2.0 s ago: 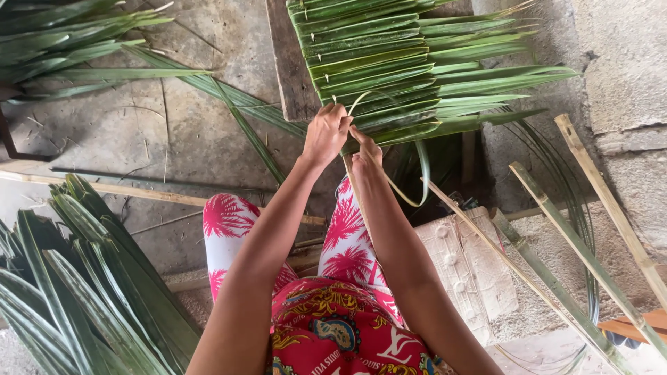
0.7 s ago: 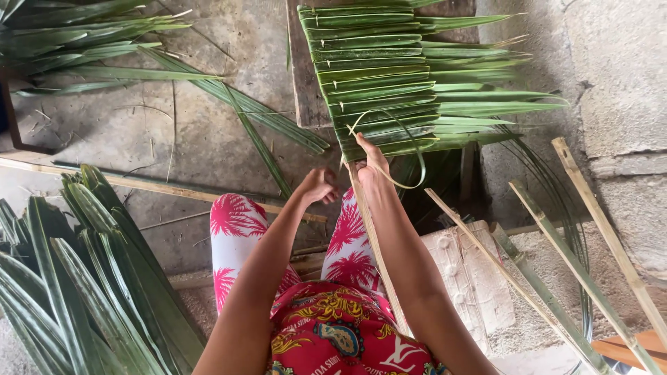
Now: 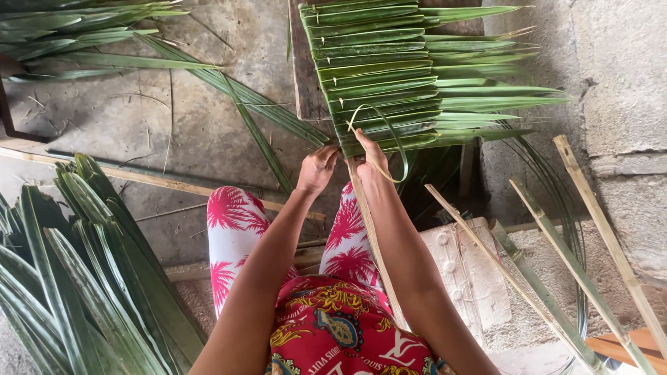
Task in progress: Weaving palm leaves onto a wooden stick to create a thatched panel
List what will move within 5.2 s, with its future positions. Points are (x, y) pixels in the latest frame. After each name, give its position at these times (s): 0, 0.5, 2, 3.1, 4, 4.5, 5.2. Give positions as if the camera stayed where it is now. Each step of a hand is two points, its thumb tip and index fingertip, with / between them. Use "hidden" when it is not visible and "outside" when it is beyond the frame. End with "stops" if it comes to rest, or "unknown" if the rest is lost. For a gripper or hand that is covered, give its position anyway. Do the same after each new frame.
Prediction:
thin binding strip: (394, 131) (392, 134) (400, 139) hidden (377, 86) (373, 73) (372, 102)
right hand: (356, 127)/(356, 139) (352, 126)/(358, 141) (349, 127)/(353, 139) (350, 128)/(357, 133) (348, 128)/(360, 143) (349, 128)/(359, 139) (357, 142)/(359, 140)

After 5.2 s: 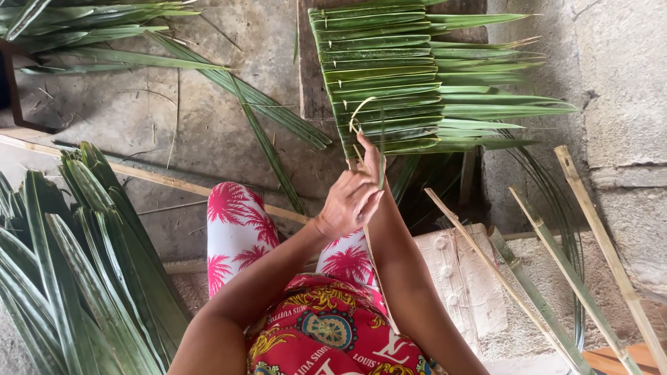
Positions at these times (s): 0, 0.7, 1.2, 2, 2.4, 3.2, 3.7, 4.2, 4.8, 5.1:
woven palm leaf panel on a wooden stick: (390, 81) (392, 81) (390, 81) (390, 78) (393, 79) (394, 69) (388, 73) stops
thin binding strip: (380, 104) (405, 57) (411, 105) (409, 109) (420, 34) stops
long green palm leaf: hidden hidden (64, 293) (64, 293) (64, 293) (64, 293) (64, 293) (64, 293) (49, 352) (86, 324)
left hand: (380, 191)/(377, 194) (377, 173)/(383, 167) (386, 222)/(391, 221) (391, 226)/(394, 226) (356, 215)/(357, 183) (312, 225)/(312, 217) (214, 227)/(215, 221) (73, 283)/(48, 286) (19, 311)/(11, 311) (72, 284)/(74, 281)
right hand: (363, 145)/(365, 143) (360, 136)/(372, 146) (355, 128)/(368, 145) (354, 126)/(369, 143) (370, 128)/(357, 142) (367, 122)/(356, 132) (380, 148)/(372, 145) (378, 158)/(374, 153) (381, 159)/(376, 154) (389, 169)/(389, 163)

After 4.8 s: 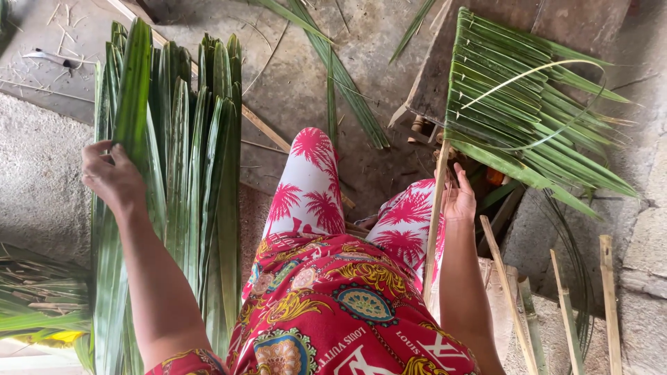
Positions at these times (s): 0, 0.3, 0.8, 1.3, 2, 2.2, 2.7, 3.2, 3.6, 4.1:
long green palm leaf: (123, 193) (175, 182) (298, 226) (293, 231) (292, 232) (289, 230) (298, 228) (299, 212) (318, 199) (382, 170)
long green palm leaf: hidden hidden hidden (137, 212) (145, 194) (172, 172) (307, 204) (313, 210) (337, 209) (392, 186)
left hand: (115, 146)/(110, 142) (177, 143)/(179, 142) (321, 195)/(321, 188) (180, 153)/(181, 146) (134, 153)/(143, 158) (145, 125)/(158, 123) (327, 166)/(328, 166) (339, 172)/(339, 170) (373, 168)/(377, 132) (374, 158)/(371, 137)
right hand: (463, 169)/(457, 164) (463, 182)/(462, 178) (394, 177)/(384, 172) (361, 179)/(355, 171) (357, 184)/(348, 173) (355, 181)/(345, 169) (349, 163)/(348, 159) (353, 158)/(361, 172) (385, 155)/(381, 152) (467, 134)/(476, 114)

